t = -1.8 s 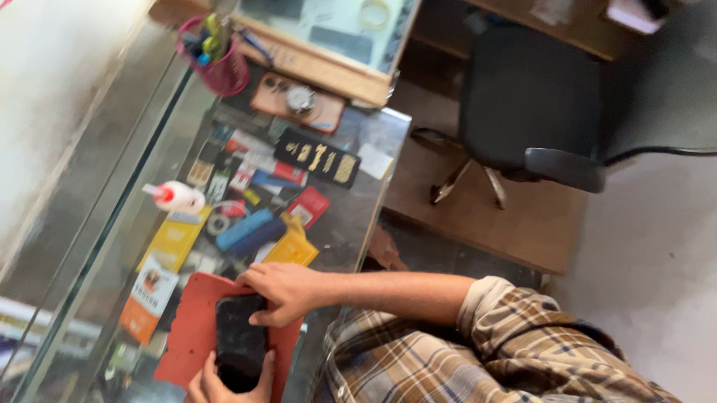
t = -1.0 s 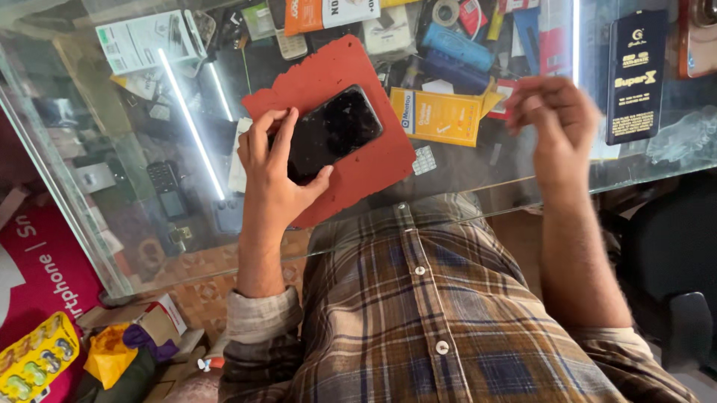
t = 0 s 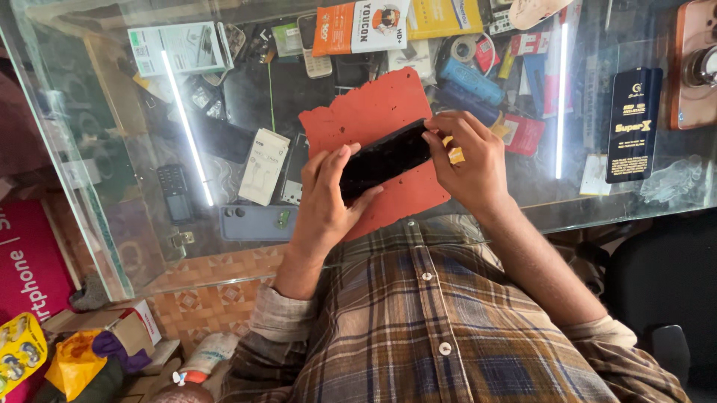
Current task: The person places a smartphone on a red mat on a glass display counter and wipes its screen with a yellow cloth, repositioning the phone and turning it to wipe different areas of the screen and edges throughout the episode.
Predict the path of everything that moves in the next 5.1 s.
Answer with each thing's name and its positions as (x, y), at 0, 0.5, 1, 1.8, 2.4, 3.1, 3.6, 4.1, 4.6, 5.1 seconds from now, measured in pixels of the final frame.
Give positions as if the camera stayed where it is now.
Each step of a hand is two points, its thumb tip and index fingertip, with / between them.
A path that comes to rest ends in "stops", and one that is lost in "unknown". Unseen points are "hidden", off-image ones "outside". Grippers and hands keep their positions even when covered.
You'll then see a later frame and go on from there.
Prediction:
left hand: (378, 188)/(345, 147) (378, 185)/(350, 157) (381, 181)/(358, 168) (381, 182)/(358, 167) (381, 181)/(358, 171) (381, 182)/(361, 174) (380, 182)/(360, 175) (381, 181)/(360, 175) (380, 179)/(358, 168) (383, 176)/(356, 157)

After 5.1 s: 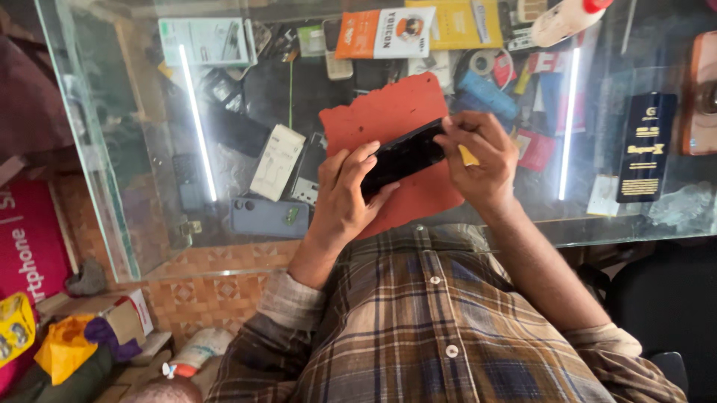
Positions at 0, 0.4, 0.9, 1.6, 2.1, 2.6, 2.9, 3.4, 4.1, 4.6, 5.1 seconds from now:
black smartphone: (401, 158) (410, 152) (416, 149) (411, 148) (412, 145) (414, 146) (414, 147) (415, 146) (413, 144) (412, 132) (403, 135)
left hand: (393, 180)/(371, 159) (401, 176)/(381, 152) (405, 168)/(385, 146) (401, 173)/(386, 129) (420, 155)/(388, 142) (420, 155)/(390, 144) (423, 157)/(391, 147) (421, 157)/(391, 145) (420, 154)/(388, 144) (418, 142)/(388, 135) (412, 153)/(380, 125)
right hand: (440, 137)/(445, 123) (452, 124)/(459, 119) (463, 119)/(469, 118) (450, 136)/(451, 113) (455, 135)/(453, 130) (462, 141)/(455, 135) (459, 144)/(454, 138) (461, 145)/(458, 141) (459, 149)/(456, 143) (454, 147)/(454, 140) (431, 146)/(447, 121)

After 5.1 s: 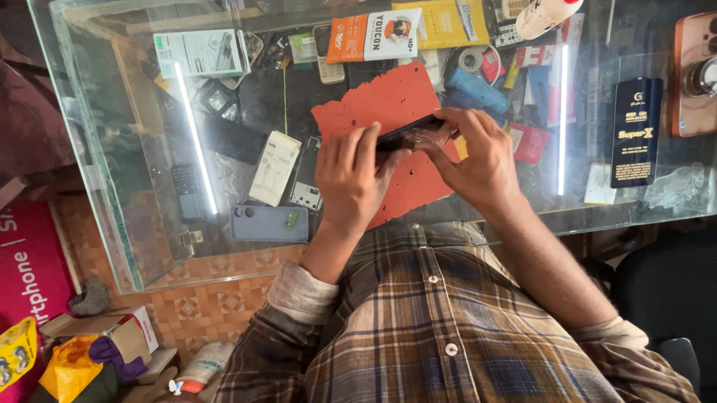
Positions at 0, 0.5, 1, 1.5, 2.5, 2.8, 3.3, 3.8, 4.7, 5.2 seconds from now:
black smartphone: (398, 133) (396, 126) (402, 108) (407, 93) stops
clear screen protector: (414, 138) (410, 127) (413, 111) (415, 98) (406, 102) (403, 106) (408, 113) (396, 116) (389, 124) (388, 130)
left hand: (407, 150)/(374, 124) (377, 149)/(361, 140) (384, 132)/(371, 118) (389, 118)/(377, 104) (385, 114)/(374, 100) (383, 112)/(371, 99) (383, 112)/(370, 96) (368, 132)/(366, 108) stops
right hand: (425, 142)/(440, 116) (429, 132)/(435, 119) (438, 119)/(445, 117) (438, 113)/(445, 111) (431, 131)/(435, 127) (430, 140)/(435, 138) (417, 162)/(435, 134) (412, 121)/(423, 117) (412, 141)/(418, 137) (410, 151)/(415, 149)

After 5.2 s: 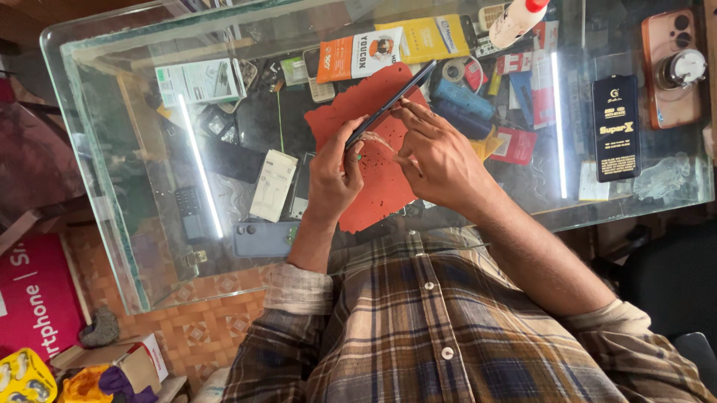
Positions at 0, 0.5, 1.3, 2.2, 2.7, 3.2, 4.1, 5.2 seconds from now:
black smartphone: (390, 105) (388, 102) (373, 100) (320, 79) (296, 86) (280, 98) (384, 164) (412, 163)
red mat: (379, 147) (379, 147) (379, 147) (372, 153) (379, 53) outside (413, 169) (421, 159)
clear screen protector: (379, 141) (374, 147) (461, 117) (567, 60) stops
white squeeze bottle with red cap: (516, 22) (516, 22) (516, 22) (516, 22) (516, 22) (516, 22) (516, 22) (556, 105)
left hand: (357, 142)/(358, 117) (357, 146)/(355, 116) (350, 141)/(336, 106) (291, 125)/(279, 97) (263, 141)/(259, 109) (253, 152)/(247, 124) (335, 180)/(339, 154) (403, 197)/(371, 140)
right hand: (402, 160)/(407, 157) (402, 174)/(408, 170) (505, 149)/(503, 139) (408, 138)/(435, 116) outside/(416, 6) outside (457, 128)/(471, 105) (524, 126)/(542, 95)

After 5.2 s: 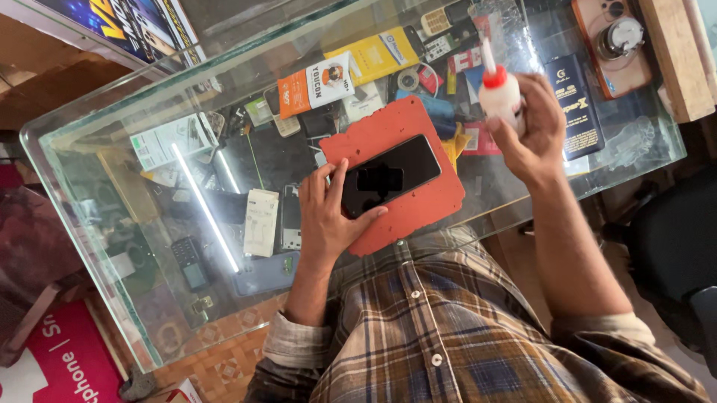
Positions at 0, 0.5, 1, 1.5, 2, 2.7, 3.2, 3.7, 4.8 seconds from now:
white squeeze bottle with red cap: (501, 101) (443, 194) (442, 195) (508, 88) (539, 16) hidden hidden hidden (546, 2)
yellow cloth: (457, 143) (457, 143) (457, 143) (457, 143) (457, 143) (457, 143) (507, 168) (529, 227) (353, 179)
left hand: (386, 210)/(344, 161) (389, 212)/(335, 154) (388, 209)/(335, 154) (386, 208)/(335, 154) (384, 208)/(335, 155) (384, 209)/(335, 156) (386, 209)/(337, 155) (389, 215)/(339, 155) (374, 216)/(327, 159)
right hand: (485, 120)/(496, 87) (442, 201)/(443, 169) (442, 198)/(446, 169) (505, 96)/(533, 63) (564, 9)/outside (468, 137)/(472, 141) (541, 148)/(528, 139) (542, 200)/(545, 205) (374, 213)/(355, 188)

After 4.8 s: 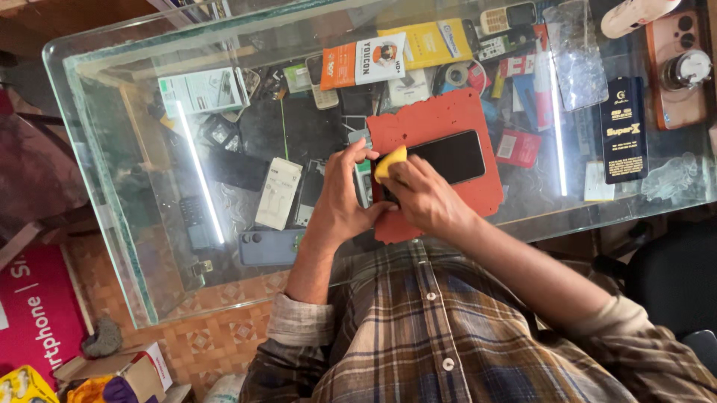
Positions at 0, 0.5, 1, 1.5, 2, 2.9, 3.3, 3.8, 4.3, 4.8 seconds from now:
black smartphone: (429, 163) (430, 165) (431, 165) (431, 167) (429, 169) (427, 173) (427, 174) (425, 174) stops
yellow cloth: (391, 163) (389, 148) (393, 175) (401, 141) (409, 136) (418, 147) (426, 148) (447, 136) (441, 140) (417, 148)
left hand: (395, 207)/(363, 140) (387, 208)/(367, 143) (385, 207)/(370, 147) (398, 212)/(371, 146) (401, 214)/(378, 149) (399, 211)/(376, 154) stops
right hand: (395, 204)/(381, 175) (388, 207)/(378, 168) (391, 212)/(379, 181) (406, 186)/(392, 159) (416, 173)/(404, 157) (434, 170)/(415, 154) (449, 170)/(430, 155) (454, 158)/(438, 143) (456, 161)/(439, 146) (445, 175)/(422, 156)

